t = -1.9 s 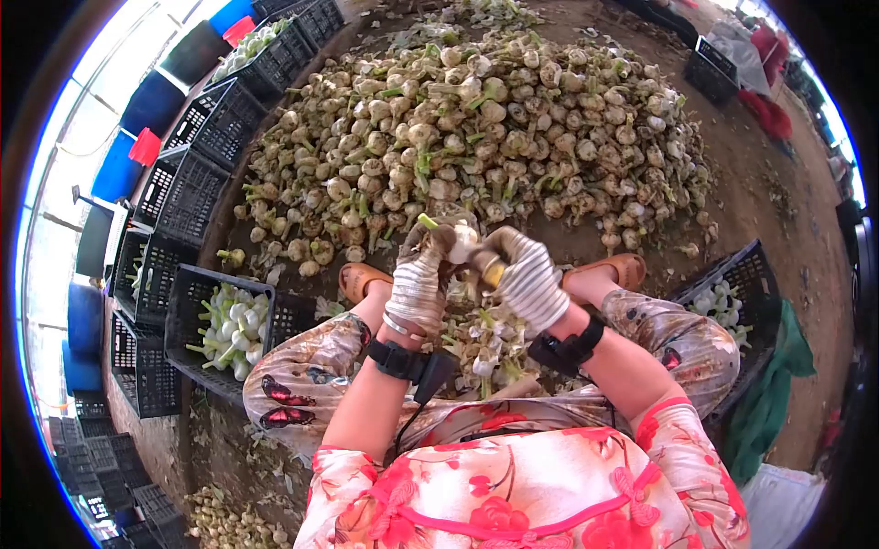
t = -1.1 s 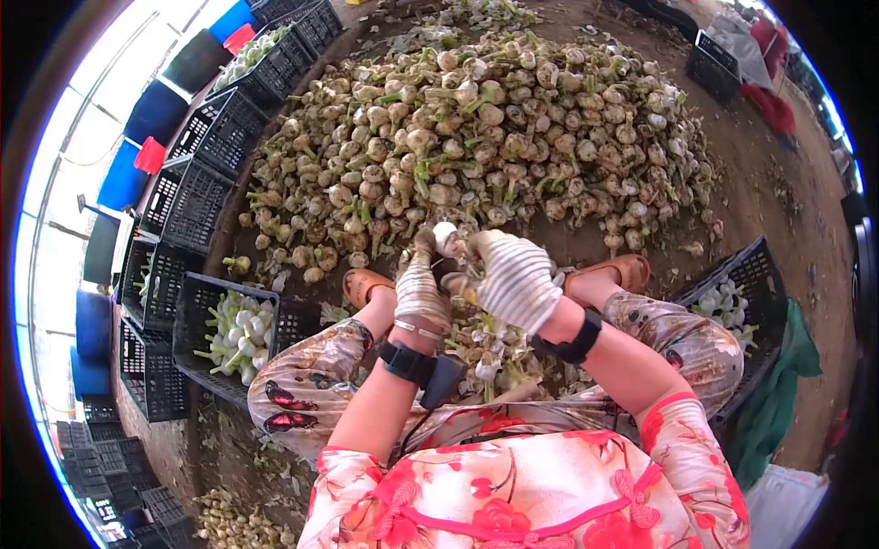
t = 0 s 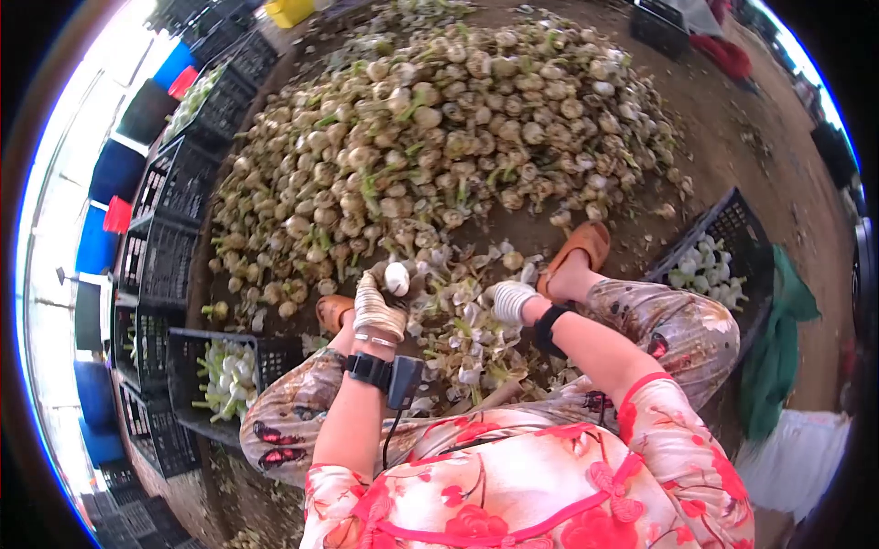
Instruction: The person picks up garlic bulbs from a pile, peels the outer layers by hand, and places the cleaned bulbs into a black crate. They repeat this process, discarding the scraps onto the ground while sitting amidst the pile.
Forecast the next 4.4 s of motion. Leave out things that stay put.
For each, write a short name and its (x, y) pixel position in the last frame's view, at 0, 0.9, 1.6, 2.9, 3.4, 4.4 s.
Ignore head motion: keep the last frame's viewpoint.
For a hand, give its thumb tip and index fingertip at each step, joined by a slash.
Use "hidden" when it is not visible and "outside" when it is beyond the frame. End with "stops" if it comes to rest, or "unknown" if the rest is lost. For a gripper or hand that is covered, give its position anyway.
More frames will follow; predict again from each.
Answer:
garlic bulb with short pale stem: (512, 259) (457, 249) (407, 286) (433, 274) (437, 280) (443, 287)
left hand: (375, 264)/(386, 264) (464, 275)/(442, 238) (370, 294)/(413, 275) (434, 295)/(427, 262) (441, 294)/(428, 270) (430, 295)/(436, 279)
right hand: (494, 305)/(499, 303) (469, 233)/(467, 240) (423, 271)/(416, 267) (446, 264)/(445, 268) (452, 290)/(453, 276) (456, 289)/(455, 283)

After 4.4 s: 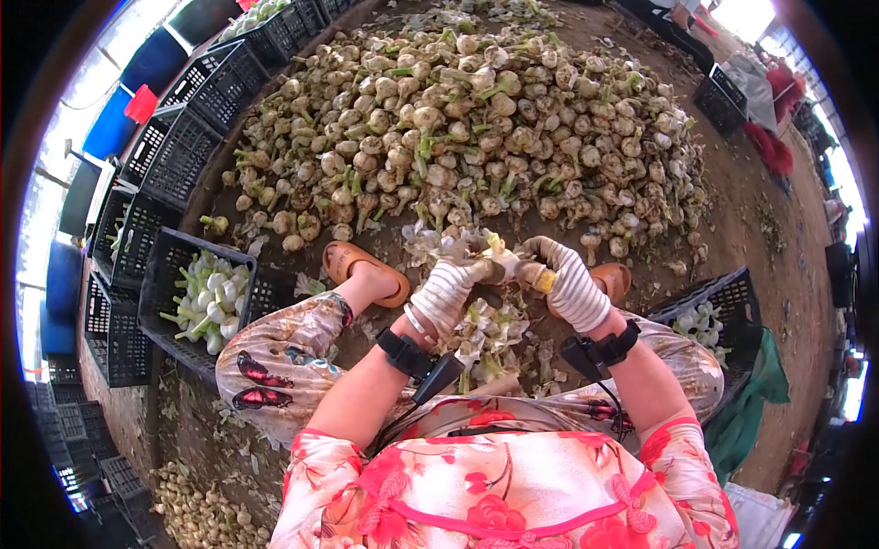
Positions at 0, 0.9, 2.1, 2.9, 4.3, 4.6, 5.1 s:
garlic bulb with long green stem: hidden hidden hidden hidden (600, 137) (534, 174) (502, 214)
left hand: (499, 265)/(501, 252) (483, 266)/(499, 238) (483, 244)/(494, 241) (477, 230)/(477, 215) (540, 201)/(526, 159) (531, 173)/(513, 146) (481, 190)/(500, 184)
right hand: (521, 267)/(518, 261) (529, 245)/(520, 247) (535, 266)/(538, 254) (699, 198)/(683, 188) (623, 126)/(619, 126) (547, 162)/(536, 167) (522, 214)/(511, 206)

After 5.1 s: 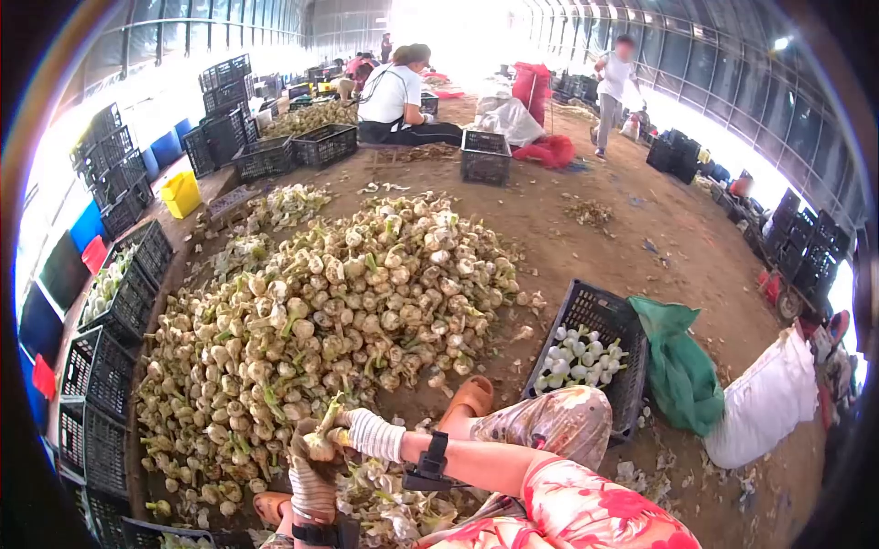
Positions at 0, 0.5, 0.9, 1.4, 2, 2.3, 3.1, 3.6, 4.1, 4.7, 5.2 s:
garlic bulb with long green stem: (319, 443) (325, 456) (315, 450) (318, 450) (293, 461) (311, 465) (289, 472) (308, 478) (310, 480) (299, 487) (300, 486)
left hand: (294, 439)/(308, 422) (301, 450)/(335, 451) (334, 458)/(301, 437) (305, 451)/(305, 441) (268, 462)/(277, 443) (290, 460)/(296, 447) (263, 467)/(259, 449) (282, 468)/(277, 449) (288, 468)/(279, 452) (266, 472)/(265, 451) (273, 470)/(273, 452)
right hand: (329, 436)/(322, 433) (335, 429)/(333, 422) (335, 439)/(328, 431) (338, 459)/(335, 458) (368, 466)/(366, 462) (319, 453)/(323, 456) (347, 462)/(347, 460) (319, 470)/(320, 480) (323, 475)/(325, 483) (306, 471)/(310, 478) (313, 481)/(314, 487)

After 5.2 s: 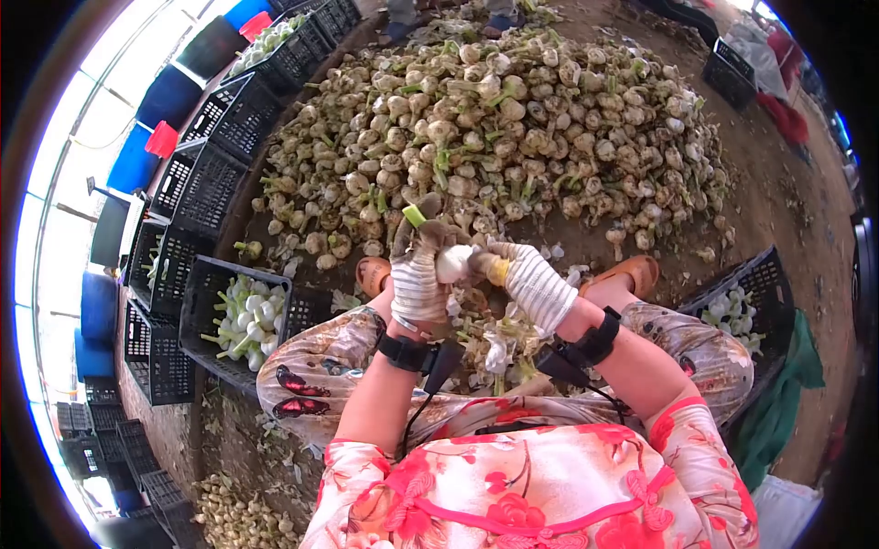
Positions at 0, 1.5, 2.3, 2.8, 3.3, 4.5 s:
left hand: (433, 227)/(440, 208) (421, 223)/(439, 229) (428, 234)/(431, 222) (432, 231)/(428, 212) (430, 245)/(437, 244) (465, 237)/(454, 223)
right hand: (473, 263)/(467, 272) (480, 242)/(468, 255) (483, 252)/(476, 270) (486, 244)/(477, 261) (471, 311)/(473, 307) (595, 206)/(596, 192)

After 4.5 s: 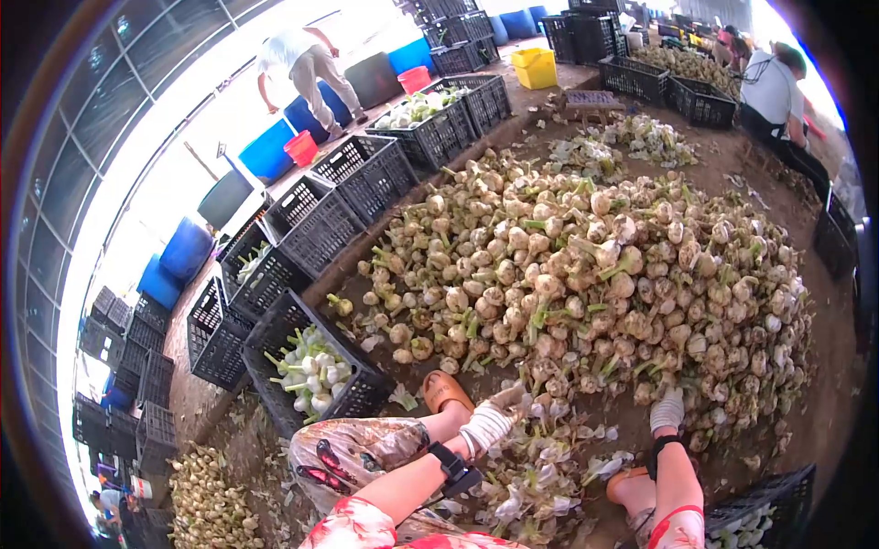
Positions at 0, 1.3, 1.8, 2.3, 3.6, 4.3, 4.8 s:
large garlic bulb with thick stem: hidden (512, 450) (507, 457) (522, 452) (474, 418) hidden hidden
left hand: (525, 410)/(522, 392) (499, 445)/(509, 407) (486, 436)/(504, 428) (509, 425)/(534, 455) (455, 395)/(472, 395) (332, 372)/(346, 365) (544, 417)/(538, 387)
right hand: (664, 402)/(671, 387) (526, 461)/(529, 452) (525, 471)/(519, 457) (537, 462)/(542, 440) (549, 484)/(553, 468) (592, 408)/(603, 394) (631, 323)/(629, 317)

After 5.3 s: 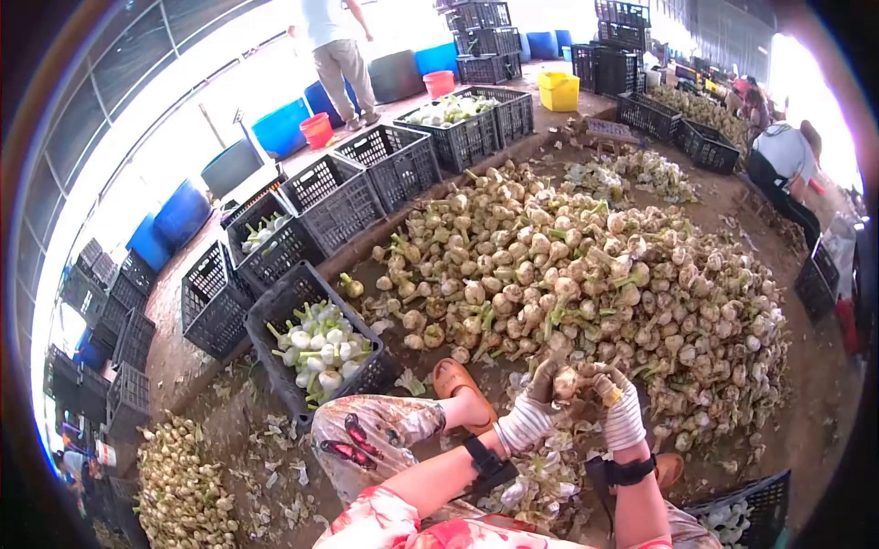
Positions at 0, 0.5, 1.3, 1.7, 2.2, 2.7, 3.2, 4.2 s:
garlic bulb with short green stem: (567, 384) (559, 413) (560, 421) (547, 405) (563, 400) (559, 399) (557, 410) (544, 402)
left hand: (580, 406)/(569, 360) (566, 438)/(560, 397) (551, 419)/(561, 398) (550, 403)/(555, 388) (555, 396)/(557, 385) (553, 395)/(551, 382) (552, 406)/(552, 391) (526, 383)/(543, 382)
right hand: (605, 371)/(595, 366) (581, 409)/(574, 405) (586, 422)/(579, 415) (583, 408)/(578, 404) (571, 419)/(576, 411) (566, 424)/(581, 416) (583, 418)/(587, 417) (560, 455)/(565, 450)

